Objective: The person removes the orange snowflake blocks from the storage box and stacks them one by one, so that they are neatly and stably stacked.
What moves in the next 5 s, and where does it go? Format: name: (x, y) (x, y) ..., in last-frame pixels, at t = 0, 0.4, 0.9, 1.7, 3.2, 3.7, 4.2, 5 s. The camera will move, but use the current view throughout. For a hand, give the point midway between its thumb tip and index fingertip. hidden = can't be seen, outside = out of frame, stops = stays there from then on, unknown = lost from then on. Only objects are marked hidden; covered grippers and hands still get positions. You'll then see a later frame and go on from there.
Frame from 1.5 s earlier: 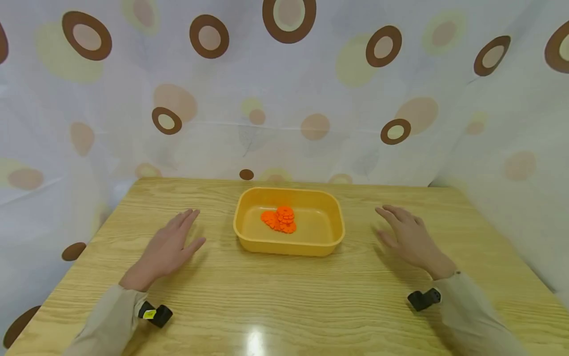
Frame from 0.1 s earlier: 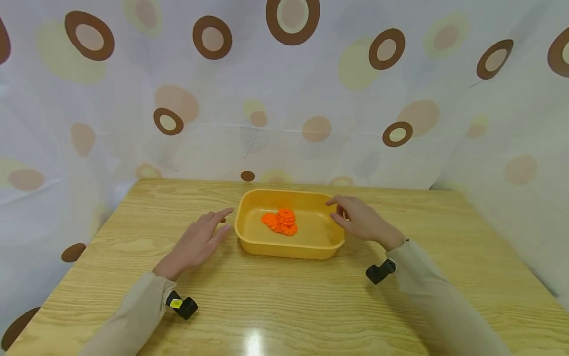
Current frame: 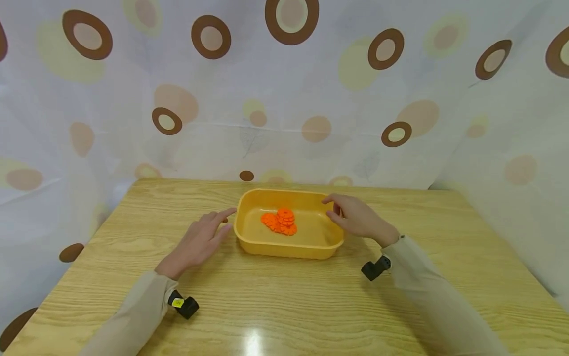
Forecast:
left hand: (242, 216) (246, 218) (248, 221) stops
right hand: (329, 208) (319, 207) (304, 207) (287, 207) (291, 211) (291, 213) (297, 214) (292, 216)

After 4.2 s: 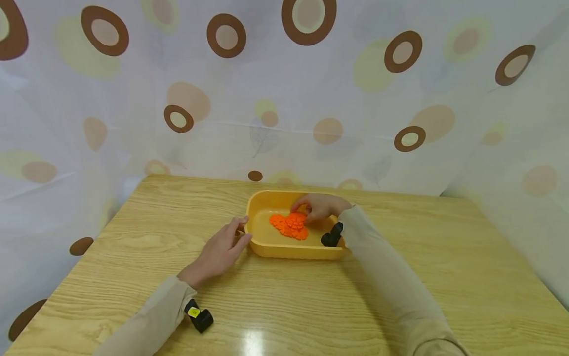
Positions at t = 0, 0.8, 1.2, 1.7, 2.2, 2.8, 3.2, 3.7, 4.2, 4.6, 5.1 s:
orange snowflake block: (297, 218) (294, 220) (294, 219) (295, 215) (300, 214) (318, 205) (337, 203) (354, 206) (365, 207) (367, 216) (362, 226)
right hand: (305, 217) (300, 218) (299, 217) (299, 214) (305, 213) (320, 206) (339, 203) (356, 207) (367, 208) (368, 217) (364, 228)

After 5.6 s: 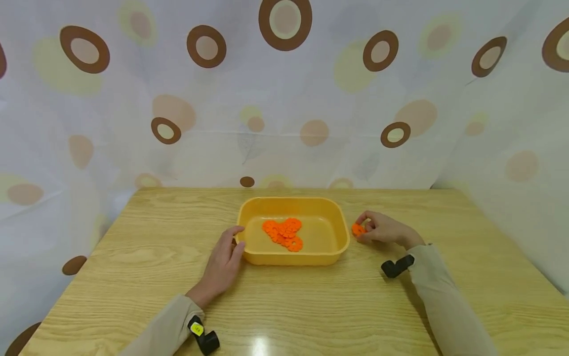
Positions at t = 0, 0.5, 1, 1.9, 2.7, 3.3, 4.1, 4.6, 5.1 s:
right hand: (360, 230) (361, 231) (360, 219) (334, 204) (312, 203) (303, 205) (296, 208) (295, 214) (299, 219)

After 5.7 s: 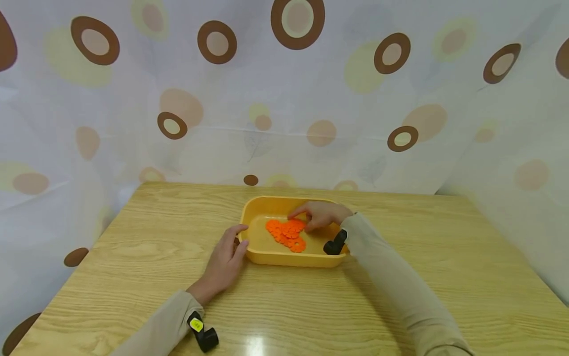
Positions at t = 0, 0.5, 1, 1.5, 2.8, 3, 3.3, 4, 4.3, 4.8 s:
orange snowflake block: (297, 225) (299, 227) (299, 226) (297, 225) (302, 201) (307, 201) (318, 201) (343, 204) (346, 205) (355, 209)
right hand: (303, 223) (305, 226) (304, 225) (302, 223) (307, 202) (311, 202) (322, 202) (346, 204) (349, 205) (357, 210)

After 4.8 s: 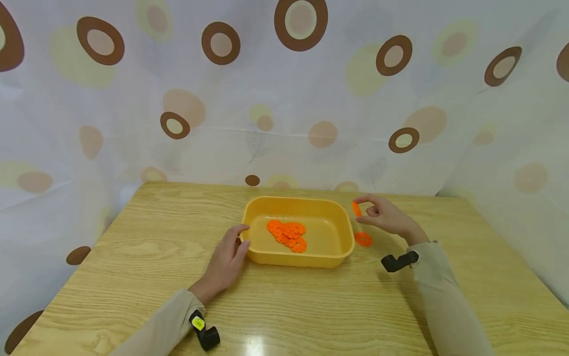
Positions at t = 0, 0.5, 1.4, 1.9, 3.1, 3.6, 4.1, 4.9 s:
orange snowflake block: (357, 210) (364, 227) (365, 235) (363, 237) (364, 238) (364, 238) (364, 238) hidden
right hand: (358, 211) (366, 227) (367, 236) (367, 237) (360, 215) (347, 206) (323, 200) (303, 213)

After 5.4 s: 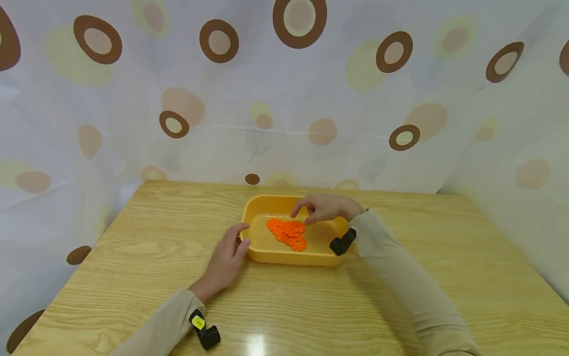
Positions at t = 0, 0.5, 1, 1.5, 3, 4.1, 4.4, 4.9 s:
orange snowflake block: (298, 227) (298, 227) (297, 227) (296, 227) (297, 226) (301, 212) (309, 210) (323, 208)
right hand: (304, 218) (304, 221) (304, 224) (304, 225) (305, 225) (306, 214) (313, 210) (326, 210)

